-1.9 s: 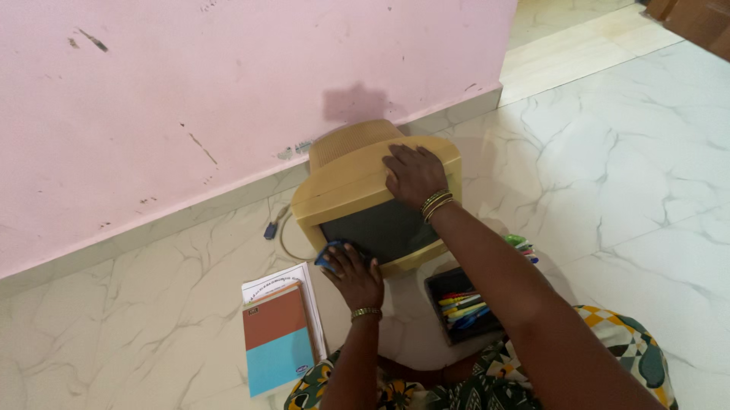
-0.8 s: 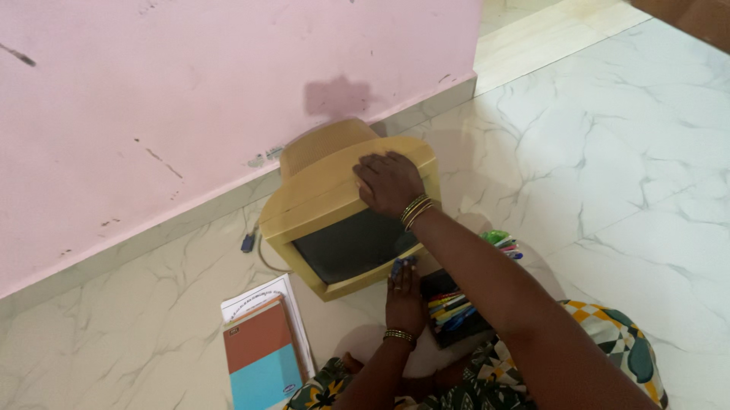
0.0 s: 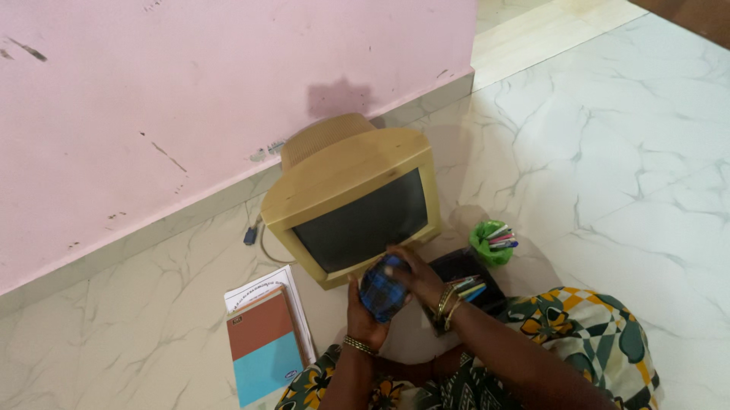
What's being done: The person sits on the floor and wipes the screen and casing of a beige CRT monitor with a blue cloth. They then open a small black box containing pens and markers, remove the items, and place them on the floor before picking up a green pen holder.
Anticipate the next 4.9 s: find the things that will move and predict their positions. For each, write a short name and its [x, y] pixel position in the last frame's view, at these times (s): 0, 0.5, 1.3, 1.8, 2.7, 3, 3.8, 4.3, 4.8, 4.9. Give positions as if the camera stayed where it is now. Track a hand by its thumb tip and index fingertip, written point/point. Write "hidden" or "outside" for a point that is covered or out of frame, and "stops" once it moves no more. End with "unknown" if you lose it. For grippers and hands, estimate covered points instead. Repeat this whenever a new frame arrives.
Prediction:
blue checked cloth: [383, 287] [425, 275] [362, 180] [324, 184] [364, 137] [380, 147] [424, 176] [422, 180] [425, 203] [427, 211]
left hand: [349, 275]/[382, 269] [379, 285]/[368, 270] [335, 272]/[297, 263] [338, 272]/[298, 262] [330, 265]/[298, 264] [329, 264]/[302, 262] stops
right hand: [391, 270]/[390, 249] [442, 265]/[439, 260] [361, 177]/[367, 150] [298, 229]/[306, 183] [325, 165]/[342, 146] [365, 138]/[381, 135] [432, 178]/[437, 142] [426, 179]/[436, 143] [430, 198]/[439, 172] [432, 208]/[440, 183]

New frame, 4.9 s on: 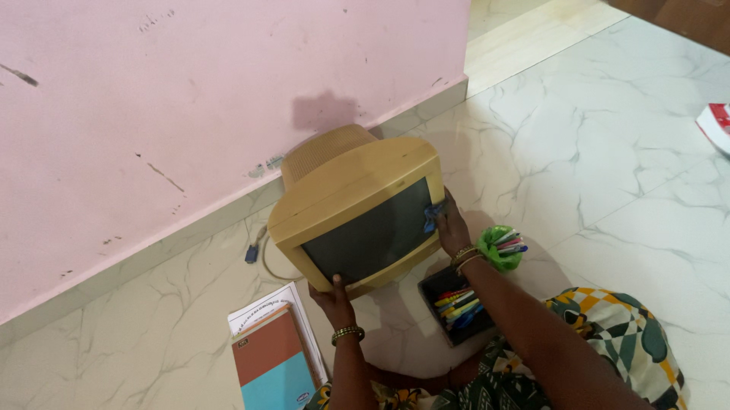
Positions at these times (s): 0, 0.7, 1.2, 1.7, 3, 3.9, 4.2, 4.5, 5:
blue checked cloth: [433, 216] [439, 238] [383, 280] hidden hidden hidden [374, 305] hidden hidden
right hand: [439, 213]/[445, 187] [441, 240]/[456, 225] [391, 277]/[394, 266] [355, 317]/[352, 300] [397, 277]/[403, 261] [374, 307]/[381, 290] [370, 319]/[367, 292] [348, 299]/[348, 285] [337, 304]/[339, 286]

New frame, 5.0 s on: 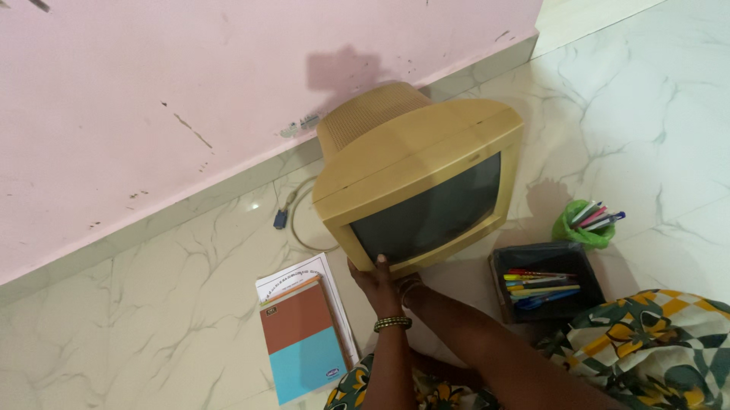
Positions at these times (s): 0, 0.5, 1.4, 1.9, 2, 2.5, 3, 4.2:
blue checked cloth: hidden hidden hidden [443, 268] [443, 272] [484, 276] [483, 238] [395, 276]
left hand: [382, 256]/[349, 254] [382, 256]/[349, 253] [381, 257]/[349, 254] [381, 257]/[350, 253] [381, 258]/[350, 253] [383, 258]/[351, 255] [369, 268]/[349, 257] [339, 289]/[351, 260]
right hand: [371, 282]/[373, 262] [390, 283]/[388, 264] [446, 237]/[452, 222] [453, 275]/[444, 261] [450, 284]/[441, 273] [496, 285]/[493, 265] [489, 259]/[489, 230] [404, 303]/[387, 278]

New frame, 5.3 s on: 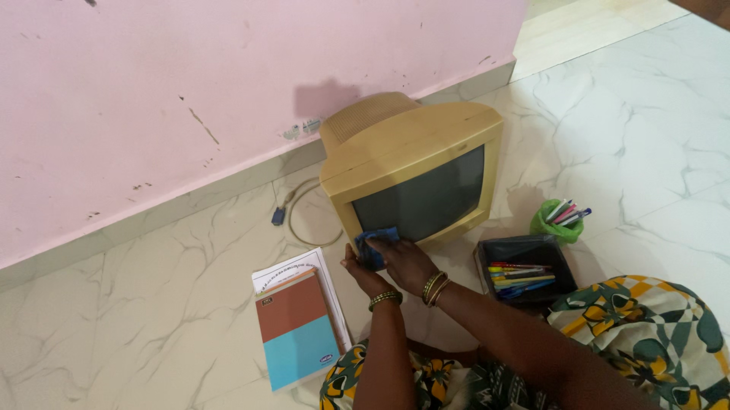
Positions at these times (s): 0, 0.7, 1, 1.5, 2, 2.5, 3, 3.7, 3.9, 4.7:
blue checked cloth: [375, 245] [362, 219] [399, 203] [464, 174] [474, 182] [472, 216] [471, 224] [390, 251] [386, 255] [463, 230]
left hand: [342, 262]/[349, 243] [352, 251]/[351, 244] stops
right hand: [390, 262]/[373, 240] [373, 233]/[362, 205] [410, 220]/[400, 192] [476, 185]/[474, 158] [481, 197]/[487, 167] [477, 228]/[483, 202] [468, 235]/[467, 219] [401, 284]/[383, 263] [401, 288]/[376, 272] [494, 252]/[459, 236]

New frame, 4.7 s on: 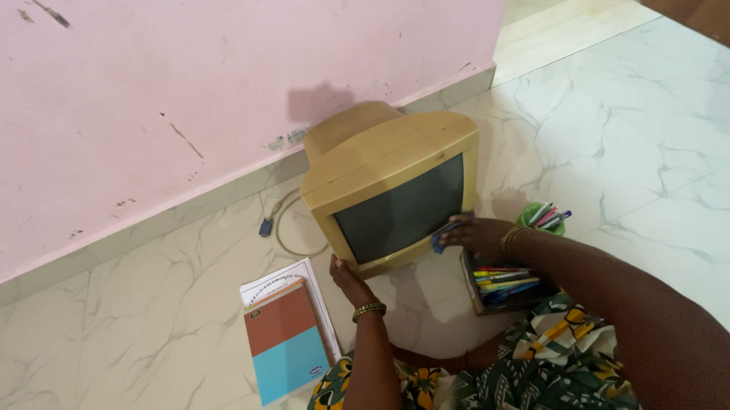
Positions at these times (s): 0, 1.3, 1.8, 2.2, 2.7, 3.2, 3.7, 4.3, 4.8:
blue checked cloth: [447, 235] [422, 250] [412, 258] [373, 269] [405, 258] [459, 225] [464, 163] [449, 136] [404, 118]
right hand: [478, 256]/[443, 241] [454, 261]/[423, 251] [444, 270]/[413, 263] [401, 286]/[374, 278] [430, 275]/[402, 264] [479, 245]/[455, 228] [451, 200]/[462, 162] [438, 173]/[446, 131] [394, 138]/[400, 114]

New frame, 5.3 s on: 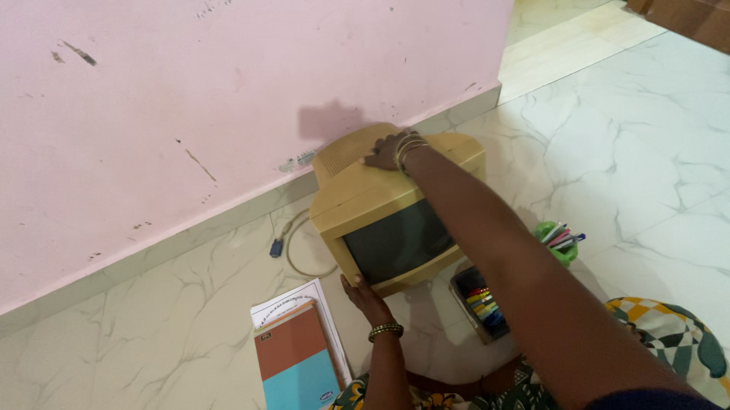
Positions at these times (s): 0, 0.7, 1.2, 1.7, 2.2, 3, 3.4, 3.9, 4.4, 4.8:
blue checked cloth: [378, 148] [349, 173] [326, 194] [324, 209] [336, 210] [336, 206] [336, 209] [341, 209] [423, 173] [451, 167]
left hand: [356, 276]/[340, 274] [355, 276]/[341, 275] [353, 277]/[345, 270] [355, 278]/[341, 275] [352, 279]/[328, 279] [461, 256]/[450, 267] [457, 338]/[440, 288] [317, 347]/[374, 292] [405, 297]/[424, 255] [347, 253]/[326, 229]
right hand: [362, 163]/[376, 148] [287, 232]/[316, 221] [310, 227]/[313, 208] [322, 244]/[310, 218] [339, 239]/[326, 217] [339, 241]/[327, 214] [336, 246]/[328, 216] [343, 246]/[331, 214] [410, 207]/[411, 172] [432, 198]/[438, 165]

